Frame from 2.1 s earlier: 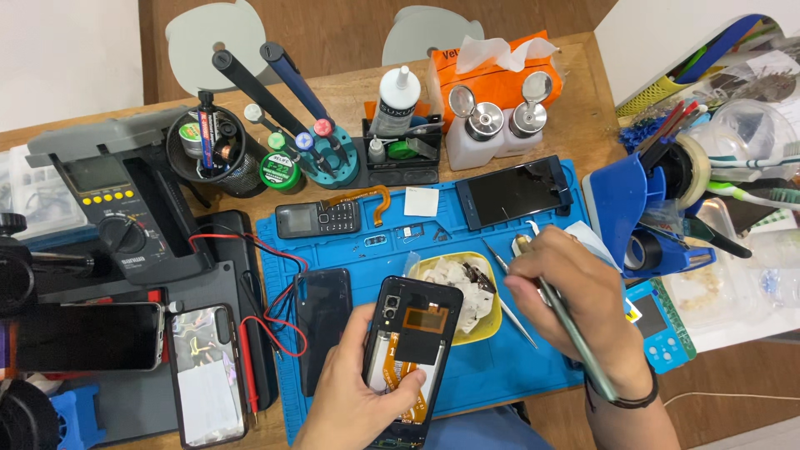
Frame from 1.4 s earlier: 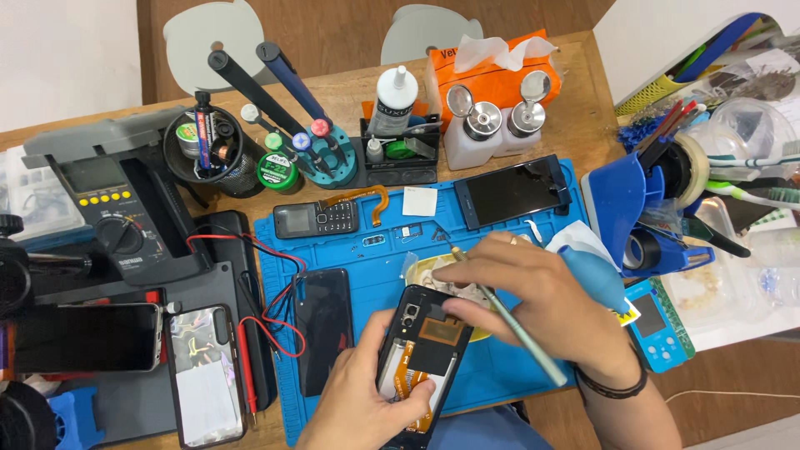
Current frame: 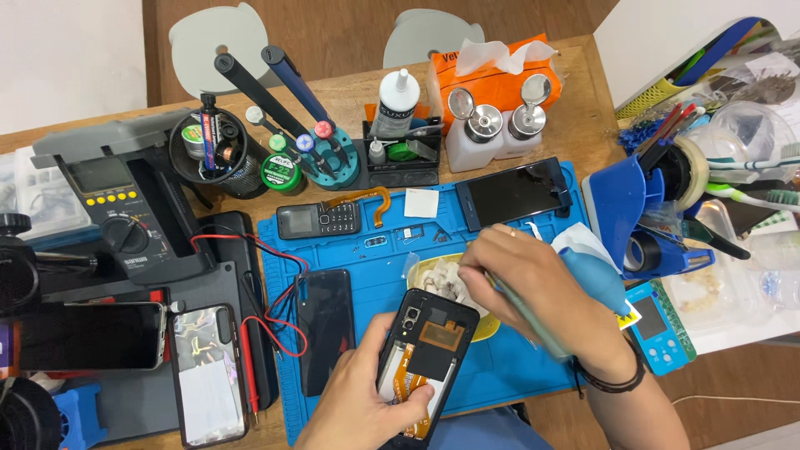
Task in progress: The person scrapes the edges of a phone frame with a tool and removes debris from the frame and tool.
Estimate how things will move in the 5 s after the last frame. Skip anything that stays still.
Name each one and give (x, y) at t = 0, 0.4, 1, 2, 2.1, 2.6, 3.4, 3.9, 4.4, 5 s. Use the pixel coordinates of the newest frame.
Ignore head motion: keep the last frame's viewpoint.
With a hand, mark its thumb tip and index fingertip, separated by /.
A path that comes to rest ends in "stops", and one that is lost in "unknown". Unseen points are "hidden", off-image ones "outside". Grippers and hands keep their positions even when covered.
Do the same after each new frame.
green-handled metal scraping knife: (524, 311) (495, 328) (519, 312) (482, 329) (493, 321) (502, 327) (499, 322) (500, 324) (503, 335) (475, 341)
right hand: (464, 268)/(478, 280) (443, 307)/(438, 289) (465, 280)/(468, 292) (456, 283)/(457, 292) (460, 285)/(461, 294) (448, 308)/(433, 298) (445, 303)/(431, 296) (453, 304)/(430, 293) (446, 308)/(432, 293) (446, 295)/(452, 295)

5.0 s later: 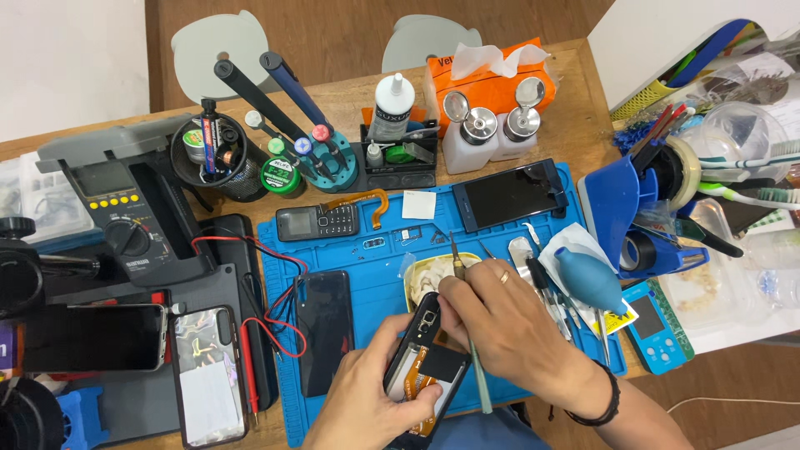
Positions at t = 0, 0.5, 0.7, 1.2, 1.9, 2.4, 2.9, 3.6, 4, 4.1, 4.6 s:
black smartphone frame with orange flex cables: (425, 371) (417, 366) (411, 359) (403, 359) (420, 368) (415, 363) (407, 355) (408, 348) (418, 351) (412, 348) (419, 362)
green-handled metal scraping knife: (471, 337) (518, 339) (545, 342) (552, 336) (487, 331) (518, 324) (522, 364) (478, 384) (482, 379) stops
left hand: (436, 391)/(422, 321) (428, 386)/(414, 321) (424, 377)/(409, 316) (418, 374)/(397, 314) (434, 385)/(416, 319) (429, 376)/(408, 315) (419, 358)/(366, 297) (431, 348)/(383, 296) (437, 351)/(399, 305) (435, 350)/(394, 303) (444, 364)/(392, 306)
right hand: (442, 292)/(449, 292) (470, 304)/(472, 313) (486, 307)/(495, 323) (481, 298)/(503, 309) (437, 296)/(438, 288) (474, 278)/(473, 284) (485, 343)/(493, 285) (456, 362)/(462, 330) (455, 346)/(463, 316) (458, 350)/(460, 319) (460, 348)/(469, 319)

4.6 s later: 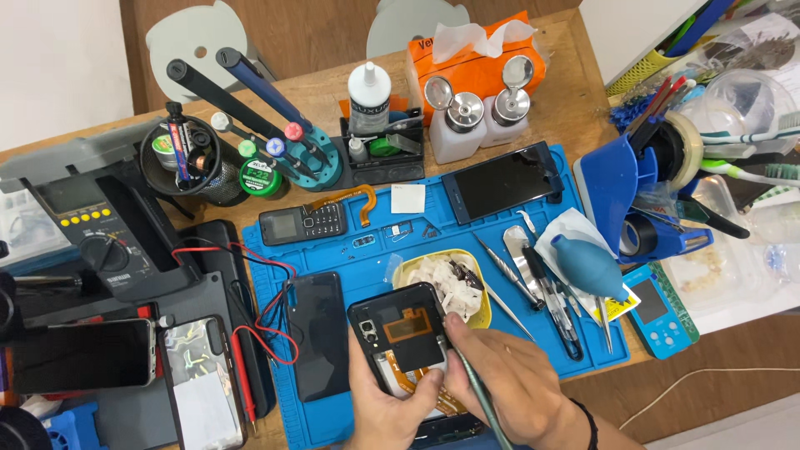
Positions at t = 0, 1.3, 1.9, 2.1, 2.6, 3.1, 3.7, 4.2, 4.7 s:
green-handled metal scraping knife: (478, 389) (473, 399) (468, 397) (472, 394) (529, 399) (506, 345) (544, 333) (525, 333) (541, 347)
left hand: (439, 366)/(383, 307) (435, 370)/(375, 317) (433, 368)/(380, 315) (434, 370)/(378, 316) (432, 365)/(375, 309) (441, 372)/(401, 330) (436, 372)/(370, 310) (431, 370)/(375, 305) (428, 365)/(372, 303)
right hand: (452, 352)/(459, 322) (446, 371)/(455, 338) (443, 371)/(453, 337) (444, 366)/(453, 332) (480, 348)/(471, 309) (452, 294)/(453, 292) (481, 293)/(485, 305) (462, 299)/(453, 280) (489, 307)/(474, 262)

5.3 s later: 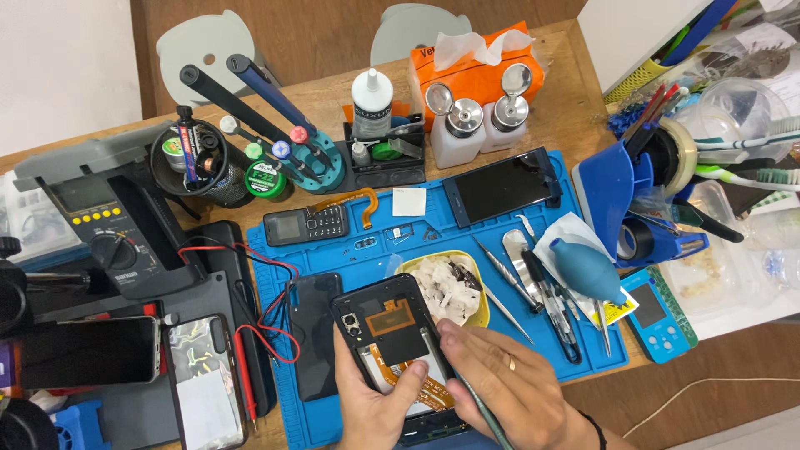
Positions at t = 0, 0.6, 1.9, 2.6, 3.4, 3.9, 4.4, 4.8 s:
black smartphone frame with orange flex cables: (400, 357) (406, 354) (408, 359) (402, 362) (412, 372) (416, 375) (423, 376) (425, 373)
green-handled metal scraping knife: (475, 396) (474, 392) (467, 394) (462, 397) (472, 395) (537, 381) (568, 337) (564, 331)
left hand: (422, 361)/(370, 308) (428, 357)/(377, 306) (430, 362)/(380, 310) (427, 364)/(377, 312) (438, 373)/(390, 318) (442, 384)/(379, 314) (447, 382)/(415, 325) (449, 380)/(418, 316)
right hand: (449, 379)/(447, 341) (450, 366)/(451, 337) (444, 360)/(445, 336) (440, 367)/(440, 343) (443, 355)/(449, 332) (470, 345)/(463, 320) (493, 325)/(478, 306) (487, 325)/(477, 307)

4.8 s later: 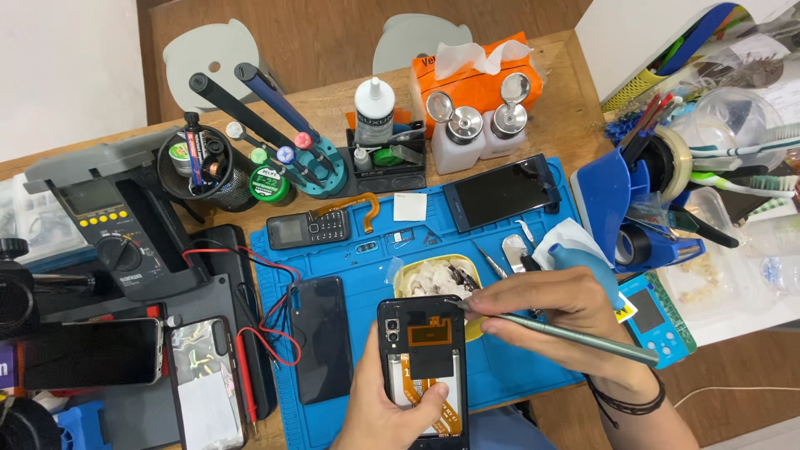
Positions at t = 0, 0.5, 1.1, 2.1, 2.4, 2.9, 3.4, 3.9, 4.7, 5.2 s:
black smartphone frame with orange flex cables: (424, 375) (420, 374) (422, 378) (421, 379) (421, 380) (425, 381) (423, 378) (424, 383) (428, 386) (433, 389)
green-handled metal scraping knife: (559, 333) (553, 324) (555, 325) (564, 325) (560, 333) (553, 332) (551, 332) (541, 332) (553, 340) (537, 349)
left hand: (447, 382)/(417, 318) (443, 382)/(404, 315) (444, 387)/(402, 318) (446, 389)/(407, 322) (444, 389)/(410, 325) (446, 388)/(410, 320) (445, 387)/(408, 319) (444, 391)/(416, 321) (451, 395)/(427, 326) (456, 397)/(434, 329)
right hand: (484, 326)/(475, 309) (481, 313)/(473, 303) (481, 314)/(474, 303) (487, 316)/(481, 304) (485, 324)/(479, 310) (481, 324)/(475, 310) (478, 323)/(473, 309) (466, 328)/(464, 315) (474, 331)/(470, 323) (464, 338)/(460, 326)

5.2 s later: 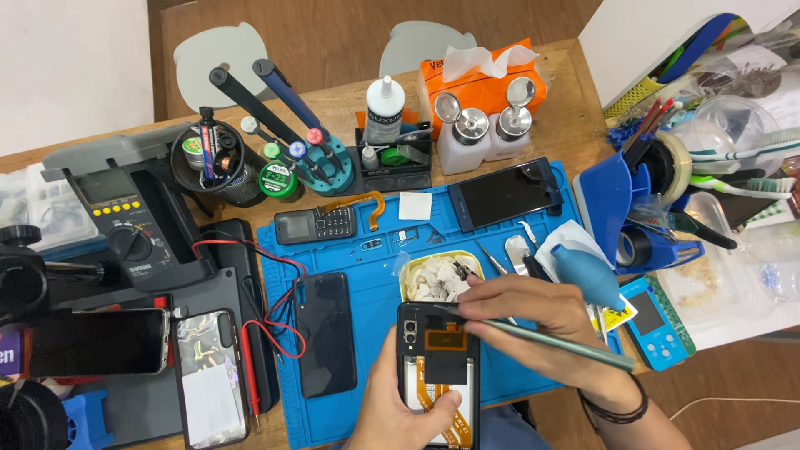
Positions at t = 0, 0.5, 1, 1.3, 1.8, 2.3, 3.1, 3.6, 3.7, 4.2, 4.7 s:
green-handled metal scraping knife: (542, 339) (557, 344) (546, 344) (549, 340) (549, 339) (552, 342) (553, 331) (543, 338) (564, 337) (544, 333) (560, 330)
right hand: (470, 328)/(466, 316) (479, 326)/(473, 317) (470, 328)/(464, 316) (471, 324)/(467, 316) (469, 321)/(463, 315) (472, 324)/(468, 317) (465, 323)/(461, 311) (457, 326)/(460, 312) (466, 319)/(469, 313) (451, 320)/(458, 309) (461, 313)/(468, 309)

